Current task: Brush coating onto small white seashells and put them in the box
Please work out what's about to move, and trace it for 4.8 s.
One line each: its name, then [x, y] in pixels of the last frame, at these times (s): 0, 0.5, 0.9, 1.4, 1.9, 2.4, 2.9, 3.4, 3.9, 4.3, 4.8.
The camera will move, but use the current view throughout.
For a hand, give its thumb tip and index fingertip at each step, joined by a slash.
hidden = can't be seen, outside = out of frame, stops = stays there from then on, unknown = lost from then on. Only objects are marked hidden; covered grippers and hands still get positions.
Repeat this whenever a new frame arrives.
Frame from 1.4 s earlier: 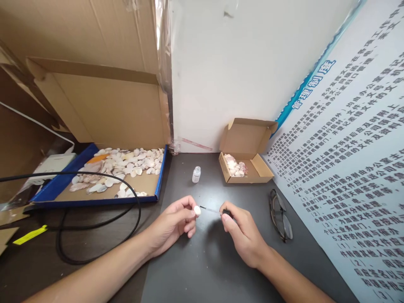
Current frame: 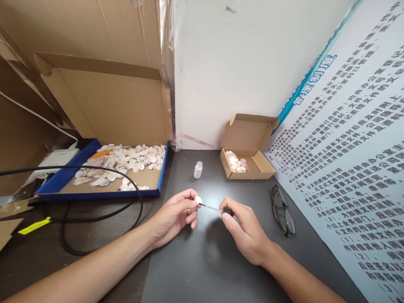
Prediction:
thin brush with black cap handle: [218, 210] [223, 203] [218, 210] [221, 204] [224, 201] [219, 209] [222, 207] [219, 210] [222, 206] [219, 211] [220, 209]

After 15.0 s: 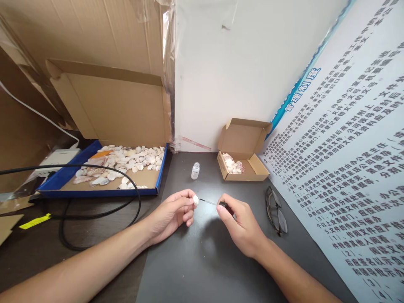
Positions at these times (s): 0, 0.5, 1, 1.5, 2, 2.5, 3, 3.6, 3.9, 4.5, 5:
right hand: [218, 207]/[225, 219] [217, 209]/[222, 219] [217, 208]/[223, 219] [216, 213]/[220, 222] [217, 214]/[220, 222] [216, 216]/[219, 224] [216, 213]/[218, 221] [216, 210]/[221, 220] [215, 212]/[220, 222] [215, 212]/[221, 221] [218, 212]/[222, 222]

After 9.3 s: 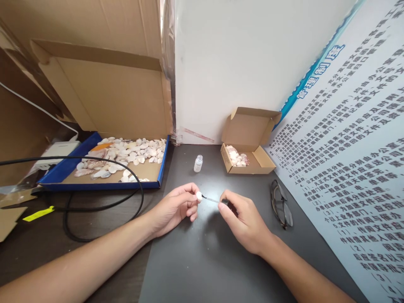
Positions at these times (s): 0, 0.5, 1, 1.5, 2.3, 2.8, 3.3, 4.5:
thin brush with black cap handle: [218, 202] [220, 204] [218, 202] [220, 203] [227, 194] [228, 197] [227, 194] [223, 192]
left hand: [200, 198]/[197, 198] [199, 198]/[197, 198] [198, 197]/[196, 198] [199, 197]/[198, 197] [237, 145]/[233, 151] [237, 150]/[231, 149] [205, 161]/[199, 166] [157, 160]/[157, 160]
right hand: [221, 204]/[227, 214] [223, 206]/[227, 216] [221, 204]/[227, 214] [222, 205]/[227, 215] [230, 188]/[236, 202] [231, 190]/[237, 205] [231, 187]/[234, 203] [229, 185]/[228, 200]

